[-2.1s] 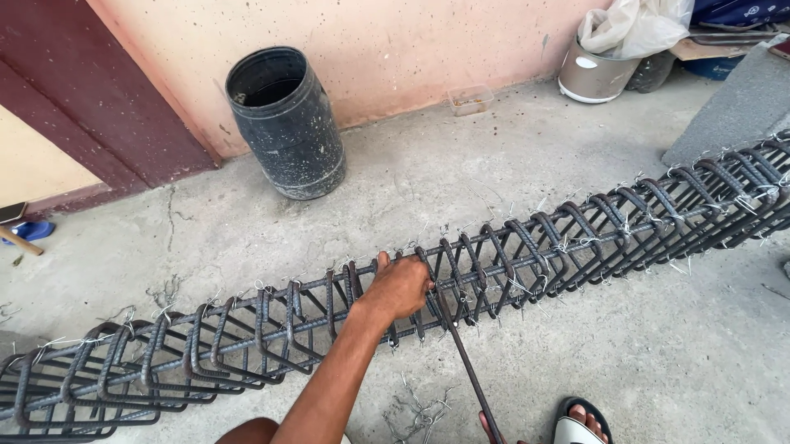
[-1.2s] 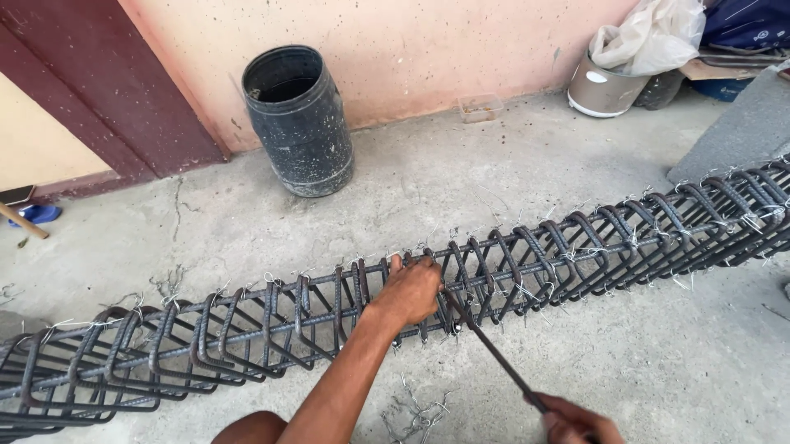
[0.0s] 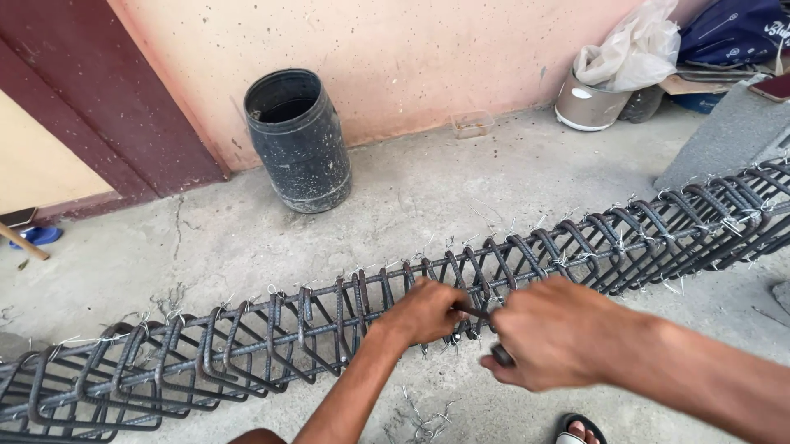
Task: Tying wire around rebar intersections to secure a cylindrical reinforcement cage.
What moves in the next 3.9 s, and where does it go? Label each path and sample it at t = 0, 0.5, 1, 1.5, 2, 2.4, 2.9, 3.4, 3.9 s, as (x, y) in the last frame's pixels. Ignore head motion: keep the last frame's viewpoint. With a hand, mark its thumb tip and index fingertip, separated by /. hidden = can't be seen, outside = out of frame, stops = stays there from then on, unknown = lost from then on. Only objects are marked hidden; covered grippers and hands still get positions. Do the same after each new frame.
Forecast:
long metal rod tool with black handle: (484, 318) (481, 262) (428, 262) (488, 271) (517, 323) (526, 315) (536, 314) (526, 346) (521, 344)
left hand: (448, 317)/(462, 320) (470, 298)/(460, 303) (453, 289)/(451, 278) (425, 303)/(430, 309) (436, 308)/(430, 312) (433, 295)/(433, 302) (433, 311)/(432, 316) (430, 314)/(430, 314) (442, 292)/(441, 298)
right hand: (495, 361)/(549, 360) (465, 237)/(501, 249) (416, 272)/(433, 245) (488, 244)/(522, 263) (556, 359)/(547, 356) (574, 342)/(571, 363) (582, 333)/(564, 322) (578, 392)/(552, 356) (557, 401)/(545, 367)

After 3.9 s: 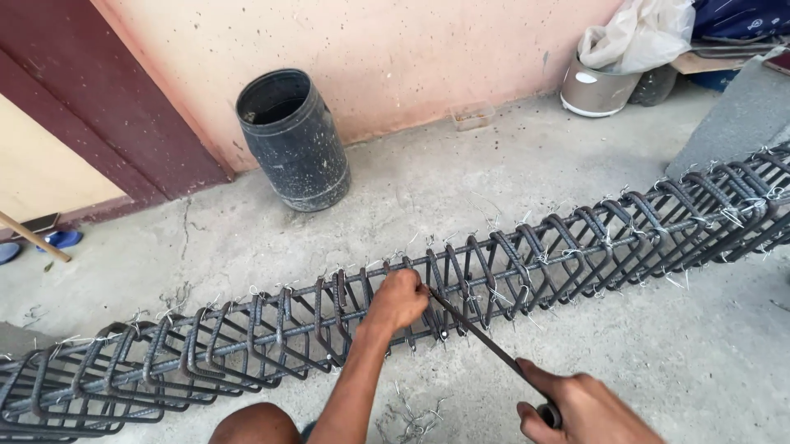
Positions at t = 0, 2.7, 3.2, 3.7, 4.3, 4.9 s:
long metal rod tool with black handle: (494, 348) (446, 381) (452, 393) (457, 403) (448, 388) (444, 385)
left hand: (420, 294)/(420, 299) (404, 310)/(409, 303) (425, 346)/(415, 332) (420, 343)/(429, 328) (423, 342)/(432, 331) (425, 346)/(432, 326)
right hand: (526, 410)/(519, 372) outside unknown

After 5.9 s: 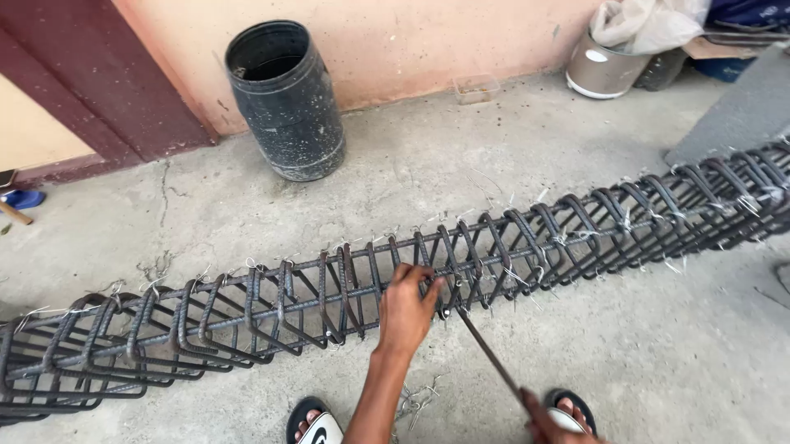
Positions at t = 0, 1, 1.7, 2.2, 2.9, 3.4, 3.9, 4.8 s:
long metal rod tool with black handle: (497, 365) (502, 364) (527, 366) (472, 354) hidden hidden (436, 359) (467, 356)
left hand: (442, 281)/(433, 273) (438, 279)/(439, 270) (434, 268)/(432, 275) (434, 271)/(430, 278) (432, 267)/(435, 274) (430, 278)/(430, 280) (430, 278)/(429, 275) (423, 310)/(438, 274)
right hand: (545, 416)/(538, 380) (527, 399)/(508, 406) (530, 418)/(541, 411) (488, 425)/(479, 381) unknown

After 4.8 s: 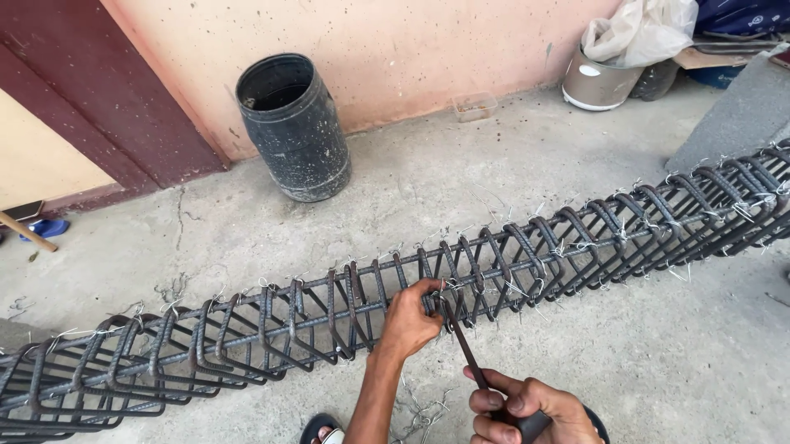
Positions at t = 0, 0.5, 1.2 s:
long metal rod tool with black handle: (473, 363) (492, 354) (495, 367)
right hand: (521, 407)/(468, 375) (564, 376)/(495, 364) (562, 382)/(488, 369)

